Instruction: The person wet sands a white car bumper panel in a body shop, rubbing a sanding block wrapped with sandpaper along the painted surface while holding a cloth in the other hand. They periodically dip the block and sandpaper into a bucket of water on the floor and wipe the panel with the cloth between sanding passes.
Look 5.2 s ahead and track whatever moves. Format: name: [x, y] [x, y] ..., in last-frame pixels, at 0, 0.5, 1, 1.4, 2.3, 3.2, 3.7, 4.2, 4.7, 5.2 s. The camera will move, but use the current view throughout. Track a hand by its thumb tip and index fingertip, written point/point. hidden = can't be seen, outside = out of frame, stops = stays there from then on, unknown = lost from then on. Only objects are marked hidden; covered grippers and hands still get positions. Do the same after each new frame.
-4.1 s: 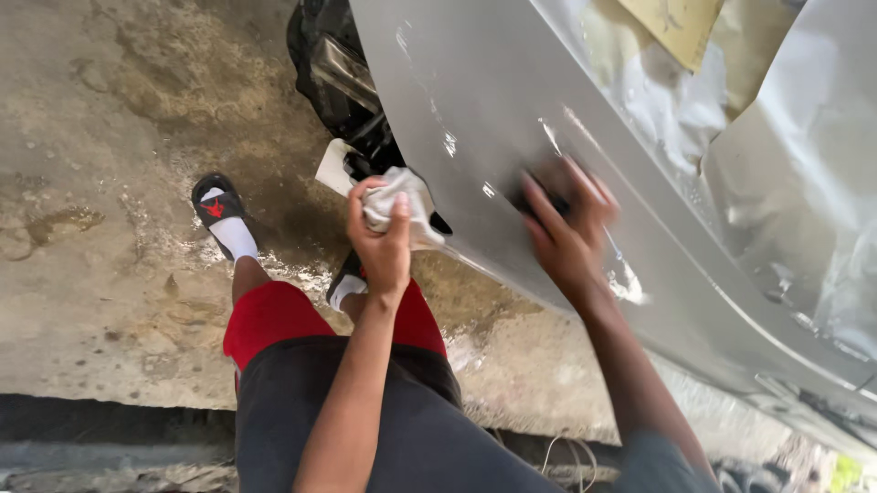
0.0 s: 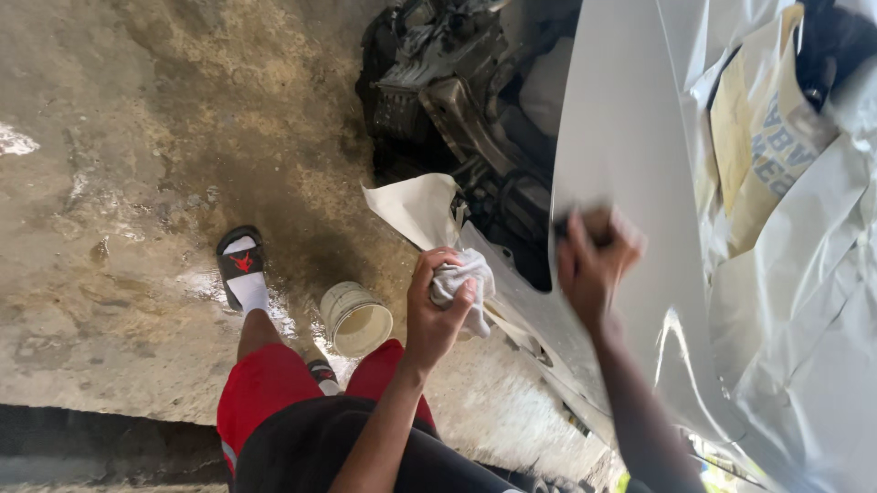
crumpled off-white cloth: [463, 283] [433, 285] [427, 290] [441, 305] [449, 315] [438, 328] [417, 311] [419, 316] [428, 321] [441, 339]
sanding block wrapped in dark sandpaper: [586, 227] [590, 230] [637, 68] [649, 156] [616, 136] [580, 308] [577, 189] [556, 148] [550, 276] [565, 333]
left hand: [471, 283]/[460, 264] [443, 284]/[434, 268] [437, 290]/[426, 273] [448, 304]/[439, 287] [454, 316]/[445, 299] [444, 327]/[435, 309] [427, 310]/[417, 293] [429, 313]/[418, 296] [435, 319]/[425, 301] [448, 336]/[438, 319]
right hand: [570, 227]/[574, 200] [574, 225]/[584, 197] [610, 140]/[622, 102] [620, 174]/[636, 144] [605, 144]/[610, 137] [555, 311]/[563, 294] [549, 224]/[556, 200] [548, 177]/[553, 150] [525, 270]/[535, 254] [542, 321]/[543, 325]

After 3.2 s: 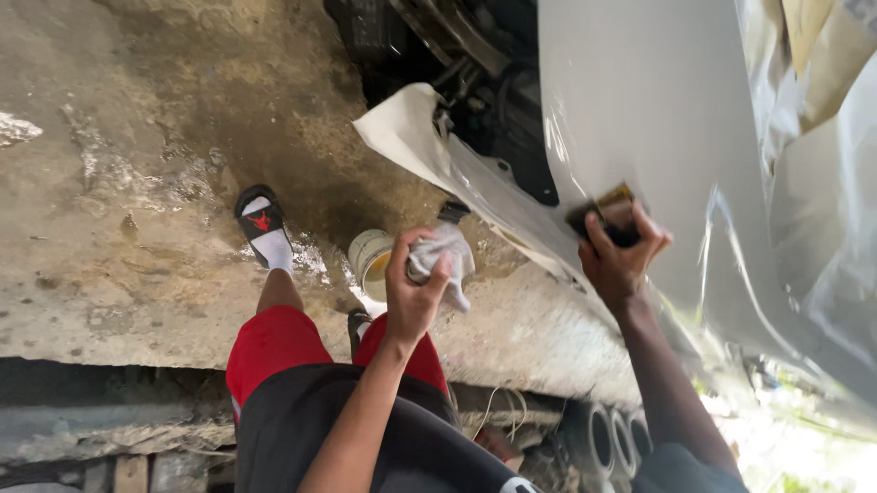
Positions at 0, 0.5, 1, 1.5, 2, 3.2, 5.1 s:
crumpled off-white cloth: [441, 259] [412, 242] [417, 248] [428, 253] [447, 271] [500, 308] [511, 347]
sanding block wrapped in dark sandpaper: [610, 219] [593, 70] [557, 16] [567, 186] [591, 250] [544, 185] [622, 304]
left hand: [447, 258]/[436, 239] [422, 240]/[410, 223] [427, 244]/[414, 227] [436, 249]/[423, 232] [454, 266]/[442, 250] [504, 306]/[493, 293] [515, 343]/[507, 332]
right hand: [581, 227]/[587, 206] [563, 124]/[567, 90] [552, 60]/[552, 20] [538, 183]/[546, 162] [565, 240]/[564, 243] [536, 210]/[537, 187] [617, 315]/[631, 313]

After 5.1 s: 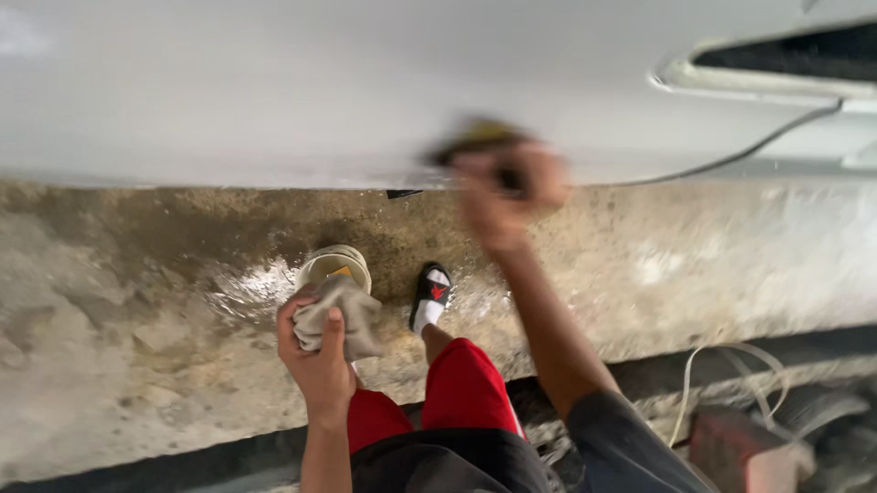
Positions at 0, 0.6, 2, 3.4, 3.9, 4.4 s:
crumpled off-white cloth: [337, 318] [353, 324] [242, 344] outside outside outside
sanding block wrapped in dark sandpaper: [482, 153] [664, 175] [290, 325] [16, 144] [258, 139] hidden
left hand: [336, 310]/[318, 299] [354, 316]/[339, 302] [263, 361]/[259, 319] outside outside outside
right hand: [494, 176]/[515, 157] [629, 171]/[737, 197] [298, 333]/[300, 299] outside/[64, 144] [230, 107]/[264, 123] unknown

